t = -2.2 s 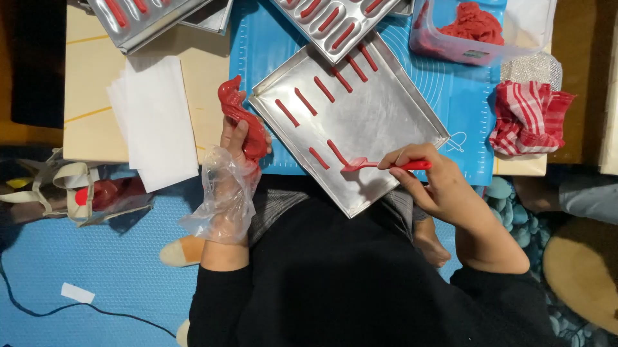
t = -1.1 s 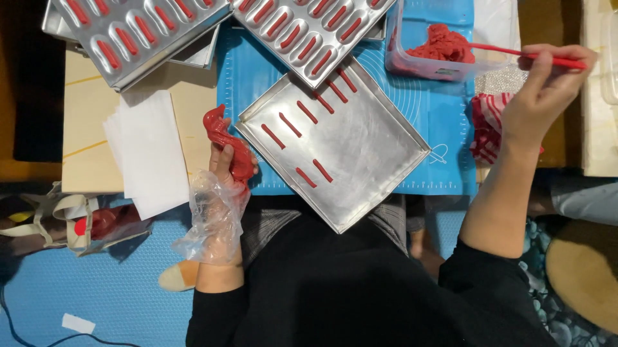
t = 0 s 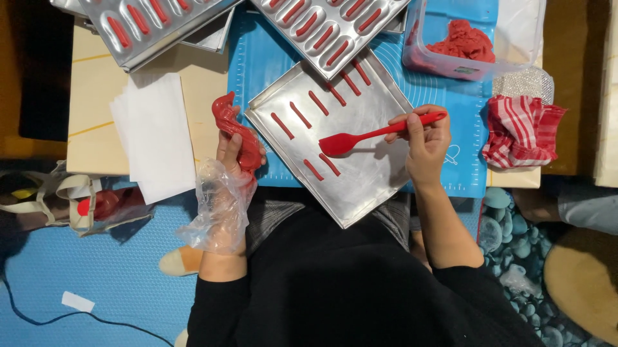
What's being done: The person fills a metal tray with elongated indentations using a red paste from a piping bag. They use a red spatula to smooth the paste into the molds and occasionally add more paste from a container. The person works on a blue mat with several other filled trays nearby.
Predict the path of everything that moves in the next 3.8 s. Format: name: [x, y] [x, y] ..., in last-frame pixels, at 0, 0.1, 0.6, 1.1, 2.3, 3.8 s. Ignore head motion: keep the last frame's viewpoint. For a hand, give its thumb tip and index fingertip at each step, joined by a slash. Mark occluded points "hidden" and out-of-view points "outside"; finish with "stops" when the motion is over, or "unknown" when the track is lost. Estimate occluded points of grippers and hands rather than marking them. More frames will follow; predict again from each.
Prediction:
red silicone spatula: [382, 132] [383, 135] [384, 149] [380, 177] [504, 115] [367, 145]
right hand: [415, 115]/[418, 112] [417, 118]/[420, 114] [411, 142]/[419, 136] [395, 178]/[402, 176] [552, 115]/[561, 121] [380, 138]/[388, 133]

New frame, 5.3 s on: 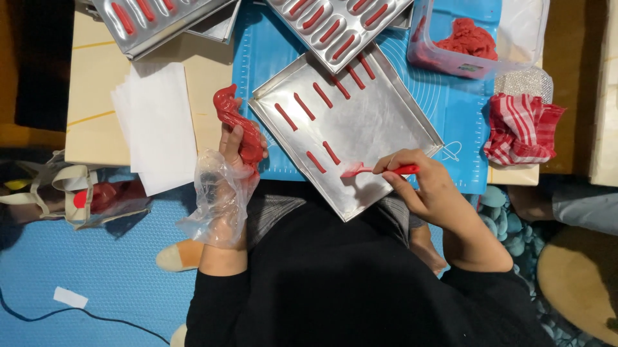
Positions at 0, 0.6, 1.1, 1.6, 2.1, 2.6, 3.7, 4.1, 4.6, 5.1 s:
red silicone spatula: [380, 171] [375, 153] [368, 143] [363, 139] [499, 74] [516, 54] stops
clear piping bag of red paste: [242, 153] [240, 152] [240, 153] [239, 154] [240, 154] [251, 157] [374, 145] [377, 147] [374, 141] [352, 127]
left hand: [236, 121]/[239, 112] [233, 119]/[236, 112] [232, 122]/[236, 113] [232, 123]/[235, 116] [234, 128]/[236, 103] [245, 122]/[231, 99] [356, 99]/[351, 100] [393, 127]/[384, 128] [386, 127]/[369, 124] [311, 82]/[300, 80]
right hand: [383, 172]/[391, 169] [382, 144]/[388, 141] [375, 135]/[379, 131] [366, 131]/[371, 129] [542, 76]/[544, 77] [574, 64]/[596, 49] [371, 161]/[383, 150] [370, 143]/[383, 132] [399, 119]/[396, 114] [411, 155]/[425, 142]

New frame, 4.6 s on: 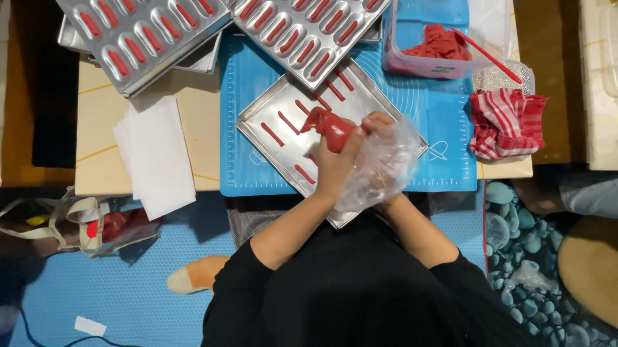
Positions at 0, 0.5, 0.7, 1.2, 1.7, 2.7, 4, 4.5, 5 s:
clear piping bag of red paste: [355, 147] [331, 136] [347, 155] [364, 161] [348, 153] [370, 172] [386, 165] [378, 163] [382, 168]
left hand: [363, 133]/[349, 131] [285, 98]/[276, 97] [315, 111]/[294, 98] [371, 142]/[361, 136] [343, 121]/[338, 118] [331, 126]/[335, 126] [352, 144]/[361, 147] [339, 138]/[353, 145] [338, 132]/[351, 137]
right hand: [376, 123]/[374, 120] [392, 157]/[404, 143] [344, 175]/[365, 137] [340, 161]/[349, 148] [351, 163]/[355, 150] [349, 171]/[364, 153] [364, 165]/[364, 156] [362, 164]/[359, 158] [396, 147]/[397, 135]

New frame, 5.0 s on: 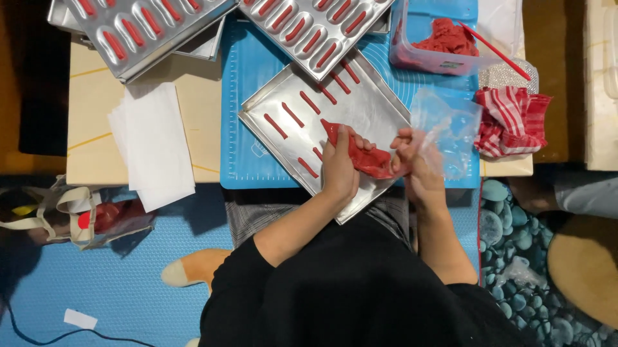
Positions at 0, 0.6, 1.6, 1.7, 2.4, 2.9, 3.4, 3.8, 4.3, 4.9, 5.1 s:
clear piping bag of red paste: [385, 164] [377, 161] [370, 159] [370, 160] [368, 160] [366, 158] [367, 159] [368, 161] [373, 164] [377, 167] [378, 168]
left hand: [342, 127]/[355, 132] [363, 137]/[368, 147] [357, 136]/[363, 140] [356, 137]/[360, 141] [341, 136]/[356, 145] [339, 135]/[354, 144] [339, 137]/[354, 146] [340, 138]/[355, 149] [343, 139]/[357, 150] [346, 143]/[360, 157] [347, 144]/[360, 157]
right hand: [400, 143]/[400, 130] [372, 186]/[364, 173] [362, 171]/[361, 164] [362, 167]/[362, 158] [355, 171]/[358, 157] [355, 168]/[357, 159] [356, 170]/[356, 161] [359, 167]/[357, 159] [382, 153]/[368, 151] [366, 175]/[368, 168] [366, 180]/[370, 176]

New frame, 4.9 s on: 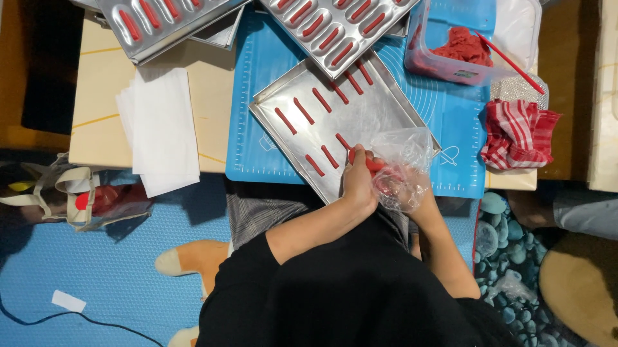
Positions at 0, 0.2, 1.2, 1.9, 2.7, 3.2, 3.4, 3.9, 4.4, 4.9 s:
red silicone spatula: [506, 60] [506, 60] [506, 60] [506, 60] [511, 54] [486, 93] [440, 108] [410, 118] [414, 116] [403, 104]
clear piping bag of red paste: [385, 172] [386, 173] [387, 175] [397, 182] [401, 189] [403, 194] [403, 194] [403, 199] stops
left hand: [356, 145]/[369, 160] [357, 146]/[369, 161] [360, 152]/[371, 165] [393, 164]/[382, 163] [393, 168]/[388, 175] [394, 170]/[385, 174] [394, 171]/[384, 176] [394, 179]/[383, 175] stops
right hand: [374, 179]/[377, 172] [374, 184]/[377, 180] [375, 186]/[372, 178] [403, 201]/[391, 194] [517, 65]/[523, 58] [527, 76]/[526, 80] [470, 87]/[470, 90] [433, 100]/[433, 96] [438, 97]/[438, 93] [428, 90]/[429, 86]

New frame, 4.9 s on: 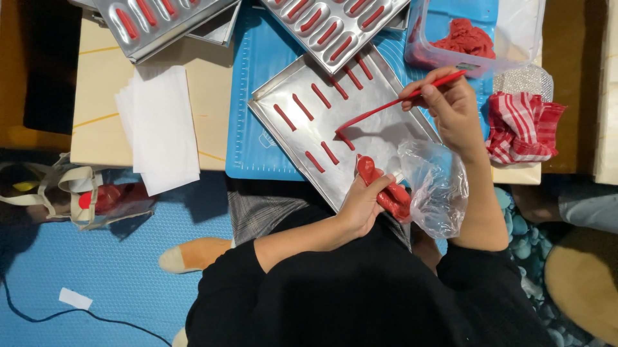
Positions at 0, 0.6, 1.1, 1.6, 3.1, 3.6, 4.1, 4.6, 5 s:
red silicone spatula: [401, 100] [415, 116] [401, 120] [531, 42] [511, 54] stops
clear piping bag of red paste: [401, 198] [401, 200] [399, 202] [399, 189] [404, 140] [407, 161] [403, 152] [394, 145] [395, 148]
left hand: [391, 177]/[381, 173] [390, 179]/[380, 175] [389, 181]/[379, 177] [388, 168]/[384, 174] [378, 118]/[375, 105] [400, 140]/[398, 135] [407, 146]/[398, 133] [380, 127]/[364, 111] [383, 132]/[370, 116]
right hand: [426, 85]/[427, 81] [435, 95]/[437, 90] [417, 104]/[420, 99] [559, 47]/[562, 47] [407, 217]/[406, 218] [409, 181]/[412, 153] [390, 158]/[390, 143] [420, 163]/[436, 145] [402, 170]/[405, 166]

